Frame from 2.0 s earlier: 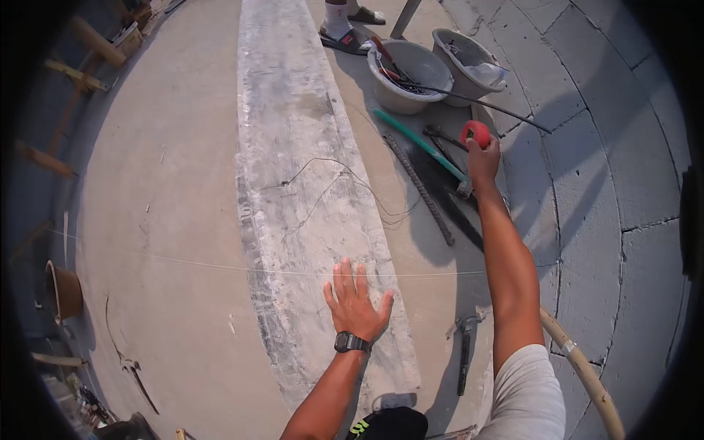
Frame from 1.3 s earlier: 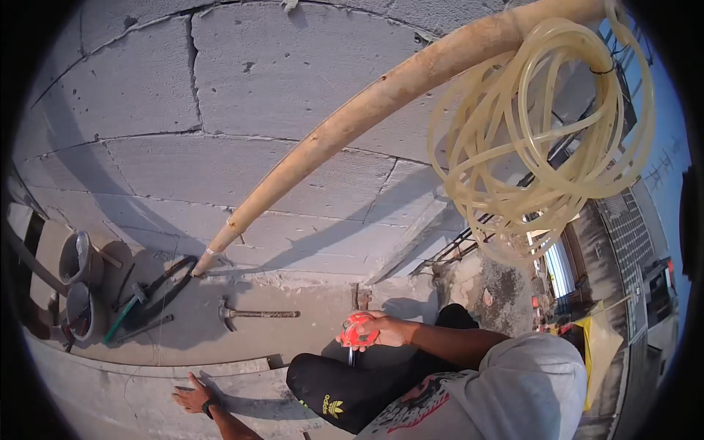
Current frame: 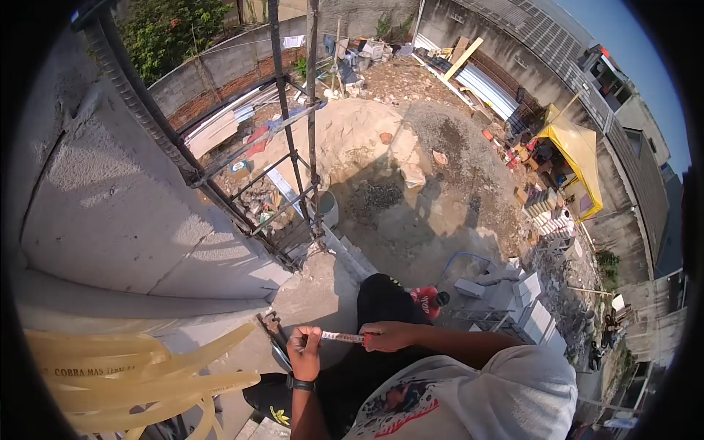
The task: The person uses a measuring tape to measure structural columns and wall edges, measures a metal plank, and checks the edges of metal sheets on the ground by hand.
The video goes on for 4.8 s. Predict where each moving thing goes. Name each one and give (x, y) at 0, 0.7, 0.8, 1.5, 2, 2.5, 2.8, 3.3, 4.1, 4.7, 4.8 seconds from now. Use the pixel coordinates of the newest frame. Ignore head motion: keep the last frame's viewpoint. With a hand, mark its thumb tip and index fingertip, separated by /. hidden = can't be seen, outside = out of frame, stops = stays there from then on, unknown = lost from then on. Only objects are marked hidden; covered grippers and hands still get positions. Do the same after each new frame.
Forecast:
red tape measure: (368, 339) (418, 335) (423, 331) (440, 330) (437, 326) (436, 325) (434, 330) (442, 337) (440, 332) (440, 327) (440, 326)
left hand: (316, 330)/(314, 336) (256, 195)/(252, 185) (258, 190)/(255, 185) (272, 198)/(270, 198) (269, 195)/(265, 197) (268, 189)/(268, 199) (267, 199)/(271, 202) (265, 204)/(269, 204) (266, 202)/(269, 200) stops
right hand: (367, 350)/(365, 345) (381, 334)/(385, 354) (385, 329)/(389, 349) (399, 321)/(406, 340) (398, 312)/(406, 332) (399, 315)/(405, 335) (399, 318)/(406, 336) (404, 322)/(414, 344) (403, 318)/(411, 338) stops

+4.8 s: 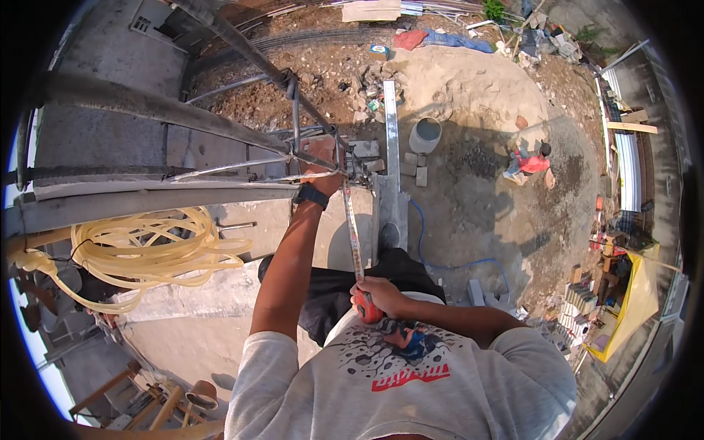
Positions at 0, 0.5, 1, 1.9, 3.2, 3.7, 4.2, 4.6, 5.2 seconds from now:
red tape measure: (367, 306) (370, 293) (432, 250) (279, 285) (289, 417) (271, 436) outside outside outside
left hand: (337, 150)/(342, 144) (337, 143)/(334, 138) (321, 244)/(293, 228) (230, 412)/(203, 413) outside/(243, 428) outside outside outside outside
right hand: (359, 281)/(355, 293) (362, 270)/(357, 281) (412, 239)/(415, 245) (266, 290)/(275, 289) (285, 423)/(295, 416) (262, 432)/(273, 433) (244, 439)/outside outside outside

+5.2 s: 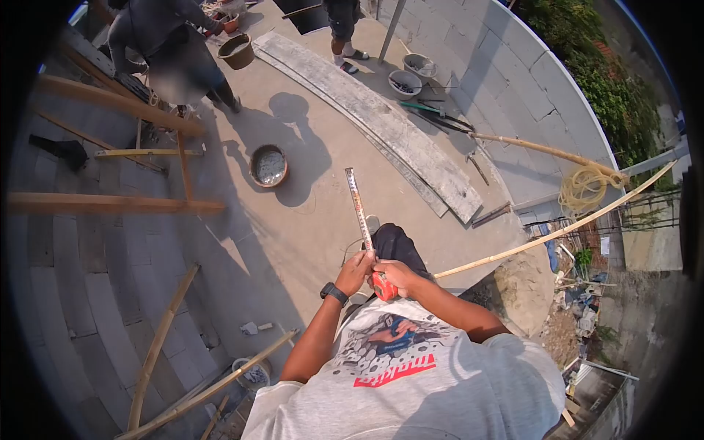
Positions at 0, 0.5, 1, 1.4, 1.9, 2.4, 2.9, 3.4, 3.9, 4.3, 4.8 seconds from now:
red tape measure: (383, 286) (398, 151) (436, 108) (412, 66) (415, 38) (419, 42) (411, 28) (412, 33) (408, 28) (392, 15) outside
left hand: (369, 254)/(375, 256) (377, 104)/(383, 122) (419, 45)/(416, 55) (422, 0)/(418, 5) outside outside outside outside outside outside outside
right hand: (373, 265)/(370, 272) (385, 141)/(385, 152) (427, 105)/(422, 115) (411, 58)/(406, 64) (419, 33)/(412, 36) (422, 36)/(416, 38) (412, 22)/(407, 25) (415, 28)/(410, 30) (413, 25)/(407, 27) (395, 11)/(389, 13) outside

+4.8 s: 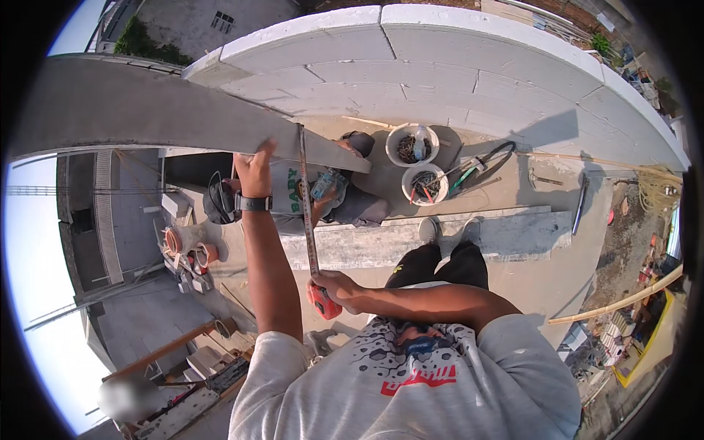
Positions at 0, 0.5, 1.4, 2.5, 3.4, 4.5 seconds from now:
red tape measure: (323, 300) (302, 296) (298, 298) (472, 266) (505, 302) (556, 311)
left hand: (271, 137)/(271, 132) (267, 136)/(263, 130) (268, 142)/(261, 125) (272, 128)/(280, 122) (326, 109)/(266, 114) (584, 132)/(564, 96)
right hand: (314, 275)/(311, 290) (298, 272)/(295, 286) (293, 274)/(289, 286) (495, 247)/(479, 246) (514, 278)/(504, 291) (569, 300)/(559, 296)

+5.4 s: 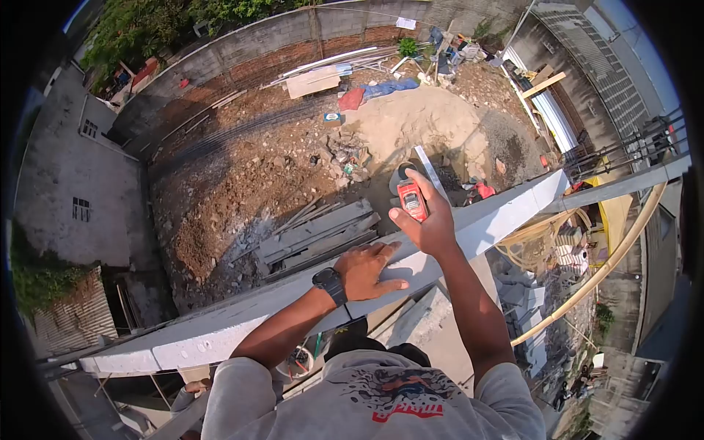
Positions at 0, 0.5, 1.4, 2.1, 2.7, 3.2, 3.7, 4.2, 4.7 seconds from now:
red tape measure: (412, 201) (346, 176) (349, 188) (339, 195) (337, 200) (336, 201) (334, 201) (334, 201) (353, 196)
left hand: (403, 282)/(394, 242) (405, 291)/(395, 265) (388, 257)/(374, 239) (315, 205)/(336, 202) (321, 207)/(337, 207) (323, 209)/(335, 211) (321, 209)/(335, 212) (323, 208)/(335, 212) (347, 201)/(351, 203)
right hand: (397, 210)/(413, 173) (333, 186)/(344, 166) (336, 200)/(348, 172) (331, 209)/(335, 178) (333, 214)/(334, 181) (334, 216)/(335, 183) (330, 216)/(334, 183) (329, 216)/(333, 182) (344, 211)/(347, 180)

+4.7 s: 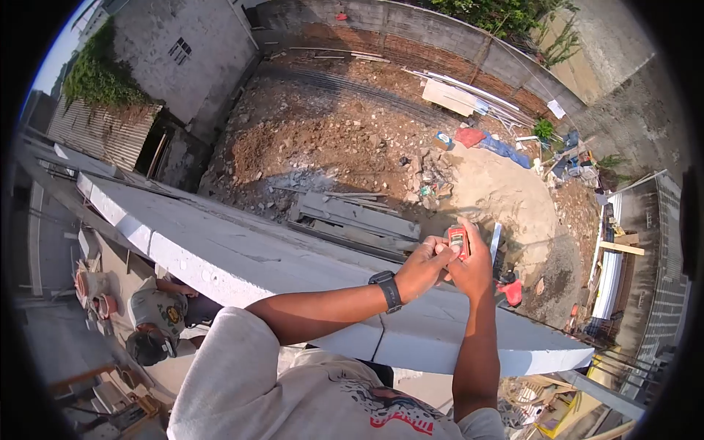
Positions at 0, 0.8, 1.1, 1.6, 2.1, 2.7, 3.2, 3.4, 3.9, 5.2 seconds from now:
left hand: (452, 243)/(449, 243) (474, 254)/(465, 247) (465, 254)/(459, 248) (458, 256)/(451, 249) (457, 256)/(449, 248) (459, 259)/(451, 248) (457, 258)/(451, 251) (456, 257)/(448, 249) (457, 257)/(450, 249) (465, 262)/(458, 250)

